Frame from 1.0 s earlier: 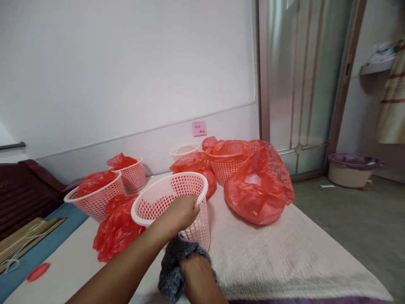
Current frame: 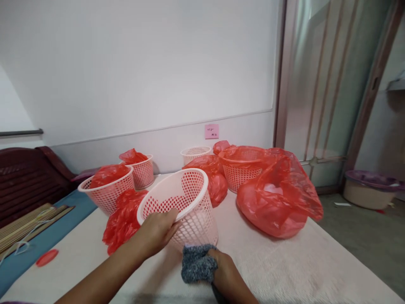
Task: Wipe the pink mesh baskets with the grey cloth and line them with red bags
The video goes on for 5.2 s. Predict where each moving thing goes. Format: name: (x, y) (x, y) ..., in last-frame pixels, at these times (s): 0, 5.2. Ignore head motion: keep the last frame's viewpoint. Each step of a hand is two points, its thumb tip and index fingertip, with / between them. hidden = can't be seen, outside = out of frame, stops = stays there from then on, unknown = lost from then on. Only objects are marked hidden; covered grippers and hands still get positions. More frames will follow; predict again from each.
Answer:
pink mesh basket: (180, 211) (176, 239)
grey cloth: (198, 263) (230, 232)
left hand: (177, 220)/(175, 225) (174, 295)/outside
right hand: (208, 268)/(204, 269) (226, 246)/(221, 228)

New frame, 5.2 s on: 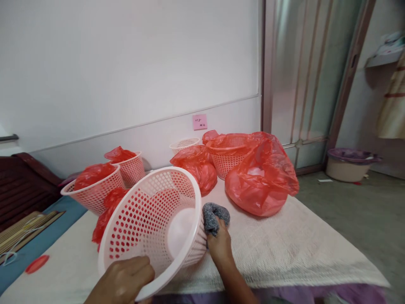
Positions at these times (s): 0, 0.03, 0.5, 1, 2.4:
pink mesh basket: (155, 230) (155, 230) (149, 213) (154, 210) (155, 214)
grey cloth: (215, 217) (215, 217) (189, 238) (198, 234) hidden
left hand: (151, 282)/(146, 297) (152, 280)/(148, 294) (170, 237)/(174, 241) (137, 244)/(143, 228) (159, 225)/(156, 226)
right hand: (211, 231)/(207, 214) (211, 231)/(207, 215) (179, 250)/(181, 227) (194, 234)/(195, 225) unknown

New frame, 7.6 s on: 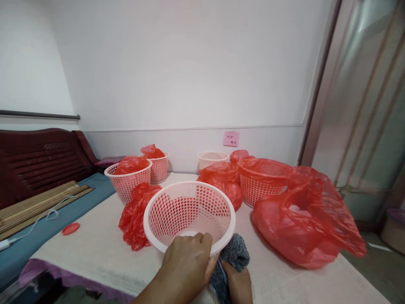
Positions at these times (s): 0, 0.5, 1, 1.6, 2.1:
pink mesh basket: (189, 228) (191, 231) (190, 229) (172, 225) (162, 272)
grey cloth: hidden hidden (229, 257) (226, 260) (241, 278)
left hand: (207, 252)/(208, 251) (194, 262)/(194, 246) (179, 246)/(176, 245) (162, 270)/(172, 272) (167, 289)/outside

